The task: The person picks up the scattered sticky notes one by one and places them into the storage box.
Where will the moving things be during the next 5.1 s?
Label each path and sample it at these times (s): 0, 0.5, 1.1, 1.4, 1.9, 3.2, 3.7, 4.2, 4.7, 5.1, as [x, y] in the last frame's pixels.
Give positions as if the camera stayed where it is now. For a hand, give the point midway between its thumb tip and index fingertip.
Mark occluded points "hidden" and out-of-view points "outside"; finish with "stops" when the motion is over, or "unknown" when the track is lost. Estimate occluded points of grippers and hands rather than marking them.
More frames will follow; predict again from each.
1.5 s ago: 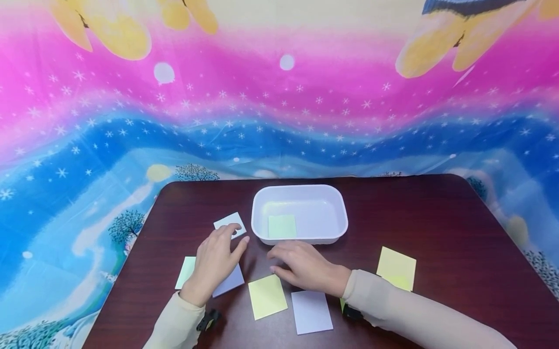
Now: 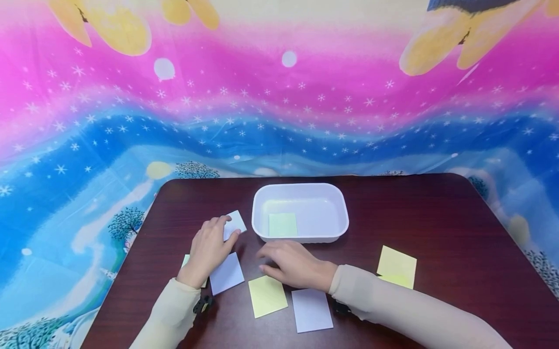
pale blue sticky note pad: [230, 226] [230, 226] [230, 226] [231, 225] [229, 223] [225, 218] [225, 214] [225, 213] [227, 212] [231, 211]
left hand: [236, 226] [233, 222] [230, 225] [228, 227] [228, 226] [224, 214] [224, 211] [223, 210] [225, 209] [229, 208]
right hand: [261, 264] [258, 265] [257, 267] [256, 268] [256, 268] [254, 267] [254, 263] [257, 261] [259, 256] [265, 254]

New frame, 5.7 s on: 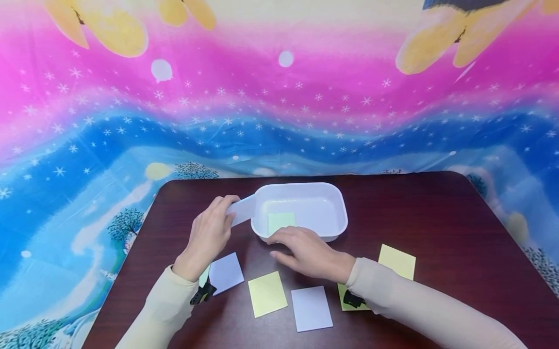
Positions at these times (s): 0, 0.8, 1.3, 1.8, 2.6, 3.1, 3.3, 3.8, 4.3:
pale blue sticky note pad: [241, 210] [250, 213] [258, 210] [265, 205] [277, 205] [288, 206] [292, 207] [300, 211] [306, 213]
left hand: [238, 208] [247, 209] [255, 207] [262, 203] [275, 200] [285, 203] [289, 204] [298, 206] [303, 206]
right hand: [272, 249] [281, 248] [285, 247] [291, 245] [299, 242] [302, 242] [303, 243] [308, 243] [310, 238]

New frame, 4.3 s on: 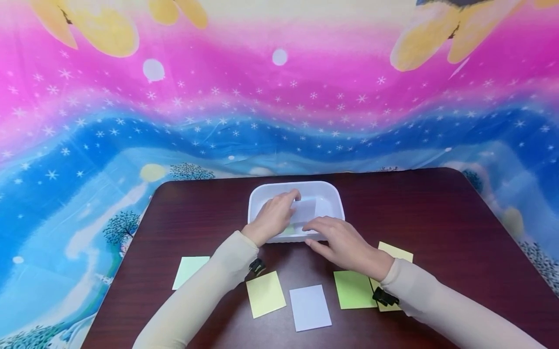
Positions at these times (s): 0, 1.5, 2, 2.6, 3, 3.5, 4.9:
left hand: [300, 206] [301, 205] [301, 204] [301, 201] [302, 202] [305, 208] [302, 227]

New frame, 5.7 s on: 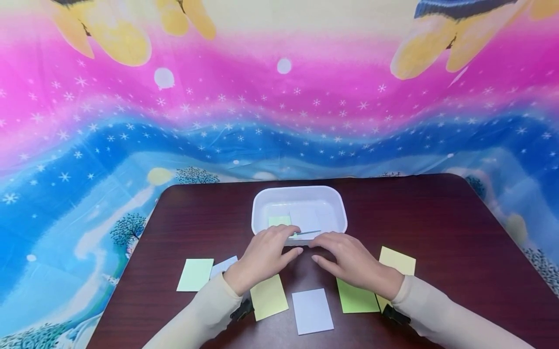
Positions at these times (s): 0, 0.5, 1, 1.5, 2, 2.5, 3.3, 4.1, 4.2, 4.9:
left hand: [304, 241] [308, 248] [312, 254] [318, 259] [322, 263] [326, 266] [336, 267] [345, 271] stops
right hand: [314, 254] [317, 257] [326, 257] [335, 255] [343, 256] [352, 256] [369, 254] [385, 254] [387, 255] [392, 263]

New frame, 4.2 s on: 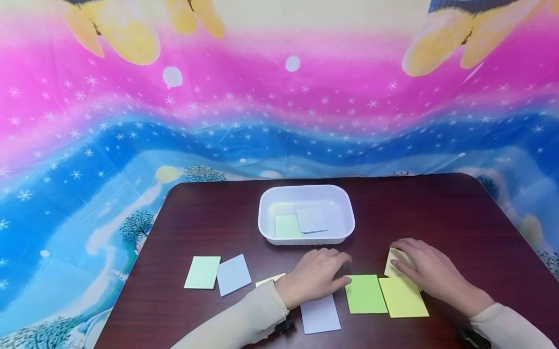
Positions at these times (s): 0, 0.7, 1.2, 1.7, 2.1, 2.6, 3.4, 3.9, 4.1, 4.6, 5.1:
pale yellow sticky note pad: [404, 266] [404, 266] [404, 266] [404, 268] [405, 269] [406, 267] [403, 261] [399, 257] [399, 255] [394, 251] [388, 248]
left hand: [354, 271] [354, 271] [353, 271] [352, 270] [352, 271] [352, 270] [354, 268] [359, 262] [358, 257] [354, 247] [349, 243]
right hand: [395, 256] [401, 264] [401, 263] [403, 264] [400, 260] [403, 257] [399, 254] [397, 251] [396, 248] [393, 244] [386, 243]

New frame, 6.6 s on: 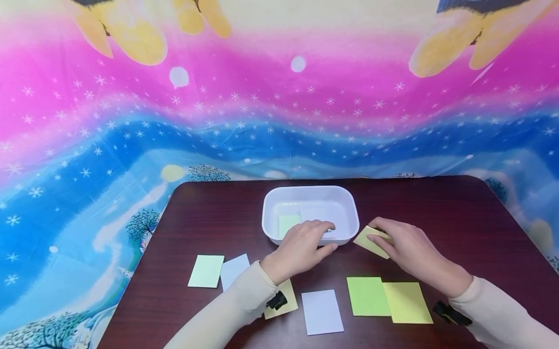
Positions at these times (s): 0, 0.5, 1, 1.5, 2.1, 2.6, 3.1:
pale yellow sticky note pad: [375, 242] [369, 239] [362, 235] [353, 230] [343, 221] [336, 217] [332, 216]
left hand: [339, 237] [332, 235] [328, 232] [324, 227] [319, 221] [319, 217] [316, 215]
right hand: [371, 237] [364, 235] [358, 230] [349, 224] [342, 214] [333, 210] [328, 210]

